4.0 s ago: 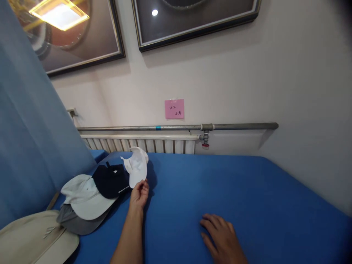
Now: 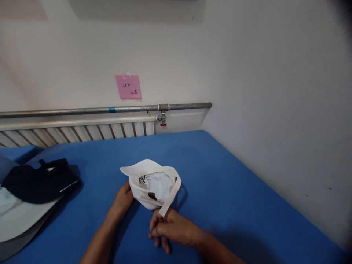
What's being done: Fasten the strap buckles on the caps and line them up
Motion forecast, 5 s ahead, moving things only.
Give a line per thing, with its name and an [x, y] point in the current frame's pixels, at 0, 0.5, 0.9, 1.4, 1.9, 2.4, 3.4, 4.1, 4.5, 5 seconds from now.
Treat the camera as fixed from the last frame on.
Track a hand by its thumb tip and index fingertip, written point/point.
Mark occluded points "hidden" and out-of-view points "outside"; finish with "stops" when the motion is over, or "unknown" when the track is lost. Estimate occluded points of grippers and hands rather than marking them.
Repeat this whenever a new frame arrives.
white CK baseball cap: [152, 186] [152, 185] [153, 185] [154, 184] [157, 185] [158, 185] [154, 193] [151, 198] [147, 204] [142, 206]
left hand: [139, 187]/[141, 183] [138, 187]/[141, 183] [138, 187]/[141, 184] [139, 183]/[140, 182] [151, 191]/[150, 178] [157, 193]/[156, 179] [145, 195]/[145, 183] [142, 196]/[144, 192] [137, 199]/[136, 199] [134, 194]/[135, 192]
right hand: [153, 235]/[152, 233] [153, 235]/[152, 232] [153, 237]/[151, 232] [181, 185]/[180, 179] [173, 188]/[171, 189] [169, 193]/[168, 199] [185, 189]/[175, 186] [170, 185]/[172, 193] [154, 172]/[152, 176] [151, 181]/[153, 188]

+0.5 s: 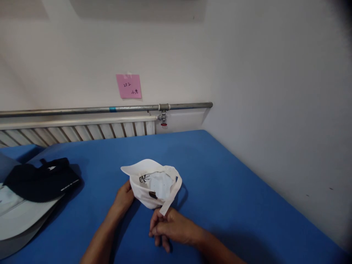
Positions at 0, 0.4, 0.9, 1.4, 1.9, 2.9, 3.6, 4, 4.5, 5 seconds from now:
white CK baseball cap: [153, 185] [154, 185] [155, 183] [157, 184] [158, 185] [155, 193] [151, 198] [147, 204] [143, 206] [143, 207]
left hand: [139, 187]/[141, 183] [139, 186]/[141, 183] [139, 183]/[141, 182] [151, 191]/[151, 178] [157, 192]/[156, 178] [145, 194]/[146, 183] [143, 196]/[145, 191] [137, 198]/[137, 199] [135, 194]/[136, 191] [139, 194]/[138, 193]
right hand: [154, 234]/[152, 231] [153, 236]/[152, 231] [182, 185]/[180, 178] [173, 187]/[171, 188] [170, 192]/[169, 198] [185, 189]/[176, 186] [171, 184]/[173, 192] [154, 172]/[153, 175] [152, 180]/[154, 187] [144, 195]/[149, 196]

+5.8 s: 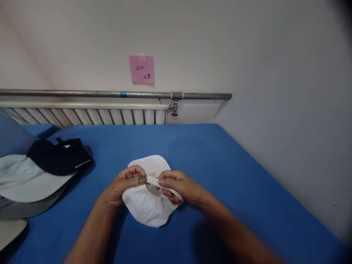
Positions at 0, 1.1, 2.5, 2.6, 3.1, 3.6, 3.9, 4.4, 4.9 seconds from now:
left hand: [144, 179]/[143, 177] [147, 179]/[146, 178] [150, 184]/[150, 182] [146, 176]/[148, 183] [135, 166]/[145, 184] [141, 192]/[146, 195] [150, 201]/[150, 205] [156, 202]/[154, 210] [156, 197]/[150, 207]
right hand: [158, 182]/[159, 187] [159, 185]/[161, 188] [161, 192]/[161, 185] [162, 190]/[162, 186] [157, 192]/[156, 190] [153, 207]/[147, 204] [151, 210]/[150, 195] [152, 212]/[154, 206] [153, 208]/[153, 204]

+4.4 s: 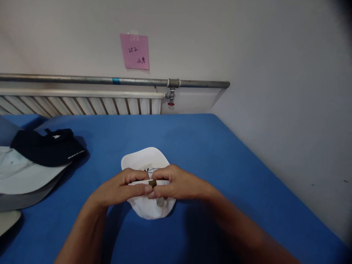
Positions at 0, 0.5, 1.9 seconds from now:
white CK baseball cap: [149, 184] [148, 184] [146, 198]
left hand: [153, 188]/[151, 195] [153, 184]/[147, 193] [125, 179]/[128, 188]
right hand: [149, 197]/[151, 192] [150, 194]/[150, 190] [176, 178]/[169, 171]

